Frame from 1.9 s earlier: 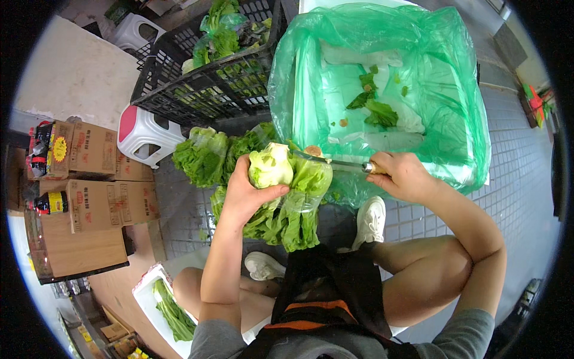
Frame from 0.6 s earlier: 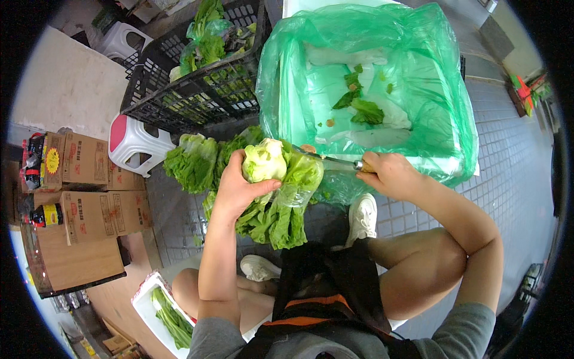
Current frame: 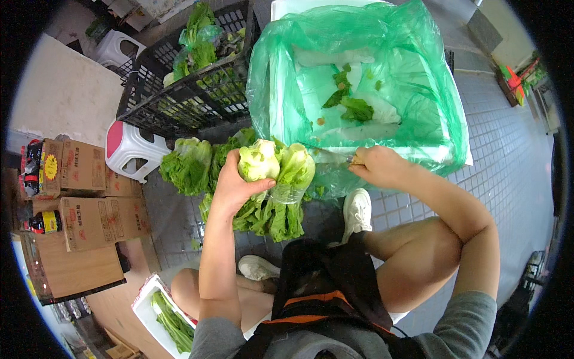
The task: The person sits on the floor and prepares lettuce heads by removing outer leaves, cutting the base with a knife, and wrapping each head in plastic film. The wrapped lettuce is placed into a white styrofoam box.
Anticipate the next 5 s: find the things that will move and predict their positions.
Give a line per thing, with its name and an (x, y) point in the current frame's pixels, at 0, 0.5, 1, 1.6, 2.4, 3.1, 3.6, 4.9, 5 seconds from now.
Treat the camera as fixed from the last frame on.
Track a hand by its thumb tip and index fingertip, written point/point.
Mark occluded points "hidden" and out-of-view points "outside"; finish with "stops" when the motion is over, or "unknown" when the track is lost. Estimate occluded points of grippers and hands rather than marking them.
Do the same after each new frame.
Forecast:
curved knife with wooden handle: (339, 158) (306, 161) (302, 159) (376, 97) (433, 47) (362, 51) hidden (374, 85) (374, 86)
taped lettuce bundle: (275, 187) (277, 187) (281, 176) (311, 104) (302, 132) outside (252, 336) hidden hidden
left hand: (272, 183)/(250, 153) (278, 193)/(251, 161) (285, 192)/(246, 158) (293, 129)/(278, 77) (298, 157)/(259, 115) outside (240, 342)/(247, 343) (212, 169)/(191, 147) (205, 172)/(187, 152)
right hand: (354, 169)/(363, 163) (329, 177)/(342, 164) (334, 179)/(353, 164) (391, 119)/(403, 121) (388, 96)/(399, 81) (368, 81)/(371, 64) (374, 74)/(373, 61) (371, 123)/(369, 113) (372, 125)/(371, 117)

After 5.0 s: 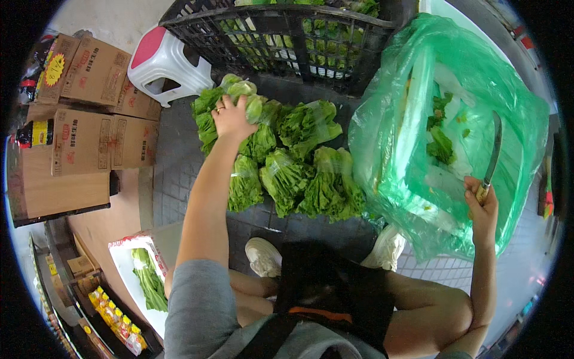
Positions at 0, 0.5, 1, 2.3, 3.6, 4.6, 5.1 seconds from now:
curved knife with wooden handle: (492, 162) (442, 189) (422, 202) (416, 223) (485, 266) (546, 215) (513, 216)
taped lettuce bundle: (226, 109) (317, 182) (365, 218) (376, 234) (460, 193) (458, 202) (429, 189)
left hand: (252, 127)/(240, 94) (302, 238)/(295, 144) (368, 259)/(377, 186) (380, 278)/(395, 200) (433, 263)/(496, 256) (438, 266)/(498, 274) (429, 257)/(459, 267)
right hand: (468, 194)/(472, 185) (446, 221)/(459, 211) (433, 228)/(447, 219) (431, 249)/(447, 229) (482, 289)/(496, 278) (497, 273)/(509, 256) (502, 221)/(514, 212)

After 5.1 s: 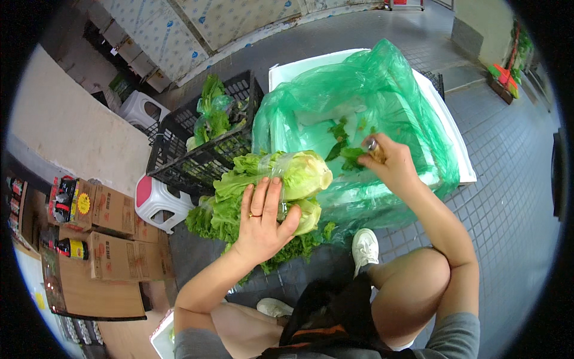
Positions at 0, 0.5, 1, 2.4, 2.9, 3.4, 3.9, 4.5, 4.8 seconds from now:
curved knife with wooden handle: (372, 146) (324, 188) (275, 220) (325, 127) (298, 138) (342, 118) (330, 138) (315, 151) (327, 148)
taped lettuce bundle: (278, 188) (279, 213) (268, 220) outside outside outside outside hidden hidden
left hand: (292, 216)/(295, 205) (292, 237)/(295, 219) (263, 243)/(234, 203) outside outside outside outside (282, 216)/(278, 224) (298, 221)/(279, 225)
right hand: (364, 159)/(370, 144) (340, 199)/(350, 190) (304, 230)/(316, 210) (341, 145)/(343, 140) (309, 142)/(325, 138) (350, 129)/(366, 128) (339, 150)/(352, 147) (322, 179)/(329, 179) (332, 181)/(338, 178)

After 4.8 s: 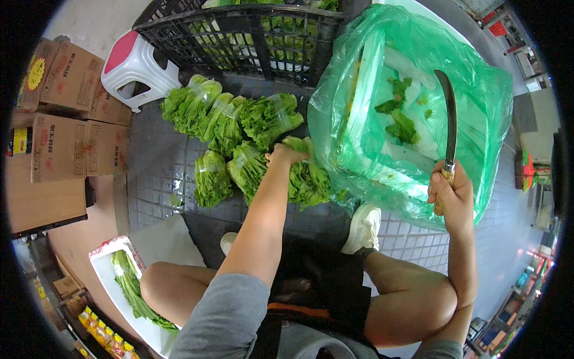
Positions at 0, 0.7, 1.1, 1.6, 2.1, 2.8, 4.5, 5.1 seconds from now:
curved knife with wooden handle: (449, 135) (429, 138) (433, 174) (398, 163) (422, 141) (415, 174) (367, 127) (358, 103)
taped lettuce bundle: (306, 175) (289, 204) (341, 207) (354, 188) (362, 183) (359, 167) (98, 331) (185, 331)
left hand: (308, 157)/(279, 148) (287, 212)/(249, 179) (359, 221)/(373, 165) (372, 186)/(366, 128) (376, 189)/(372, 135) (355, 181)/(355, 133) (130, 340)/(64, 309) (166, 346)/(171, 340)
right hand: (433, 175)/(435, 173) (422, 183)/(426, 187) (422, 186)/(430, 184) (411, 194)/(424, 186) (423, 162)/(429, 159) (423, 202)/(434, 196) (374, 168)/(385, 169) (374, 128)/(383, 129)

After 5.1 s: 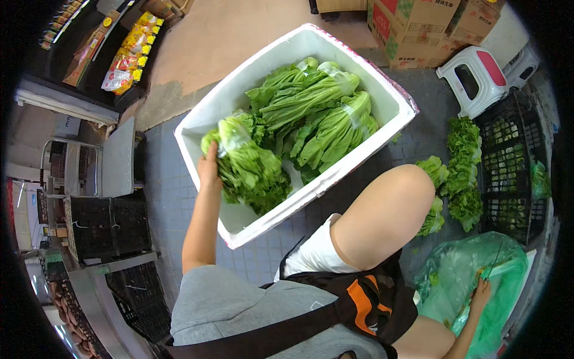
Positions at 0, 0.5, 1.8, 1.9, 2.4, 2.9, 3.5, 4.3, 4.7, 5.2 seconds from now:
curved knife with wooden handle: (491, 267) (485, 281) (483, 327) (478, 323) (486, 298) (488, 318) (479, 343) (494, 324) (480, 306) (477, 294)
taped lettuce bundle: (244, 162) (287, 168) hidden hidden hidden hidden hidden hidden hidden hidden
taped lettuce bundle: (432, 216) (432, 216) (404, 226) (407, 229) (482, 275) (489, 308) (493, 318) (496, 321) (491, 296) (486, 288)
left hand: (215, 140)/(219, 143) (269, 147)/(256, 162) (419, 230)/(420, 205) (421, 234)/(421, 214) (486, 283)/(497, 268) (489, 313)/(500, 305) (492, 315)/(504, 310) (493, 315)/(507, 312) (483, 290)/(498, 288) (477, 285)/(492, 281)
right hand: (481, 280)/(480, 285) (476, 291)/(475, 292) (470, 327)/(467, 327) (467, 325)/(464, 325) (473, 315)/(474, 318) (474, 330)/(471, 336) (478, 340)/(472, 343) (481, 334)/(474, 338) (471, 317)/(462, 318) (468, 305)/(460, 309)

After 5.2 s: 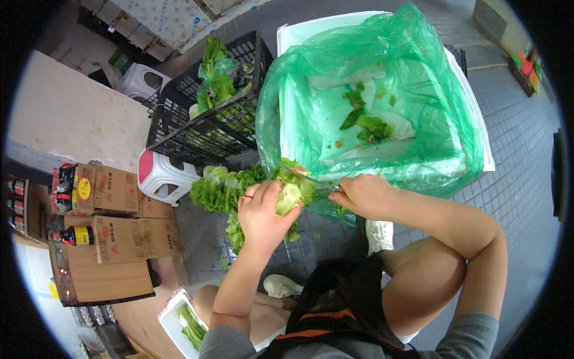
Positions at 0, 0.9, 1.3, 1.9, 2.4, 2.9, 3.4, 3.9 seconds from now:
curved knife with wooden handle: (316, 181) (335, 166) (358, 148) (359, 139) (364, 144) (348, 157) (358, 158) (340, 160)
taped lettuce bundle: (287, 196) (225, 236) outside outside (271, 354) (219, 358) hidden hidden
taped lettuce bundle: (243, 237) (243, 237) (243, 237) (243, 237) (243, 237) (243, 237) (255, 234) (237, 230)
left hand: (295, 205)/(278, 183) (227, 238)/(205, 219) outside outside (287, 357)/outside (203, 283)/(201, 275) (246, 229)/(245, 239) (239, 238)/(225, 219)
right hand: (331, 198)/(349, 193) (340, 171)/(351, 182) (352, 139)/(370, 150) (348, 130)/(369, 138) (354, 136)/(372, 146) (348, 155)/(367, 172) (357, 155)/(374, 179) (347, 164)/(360, 181)

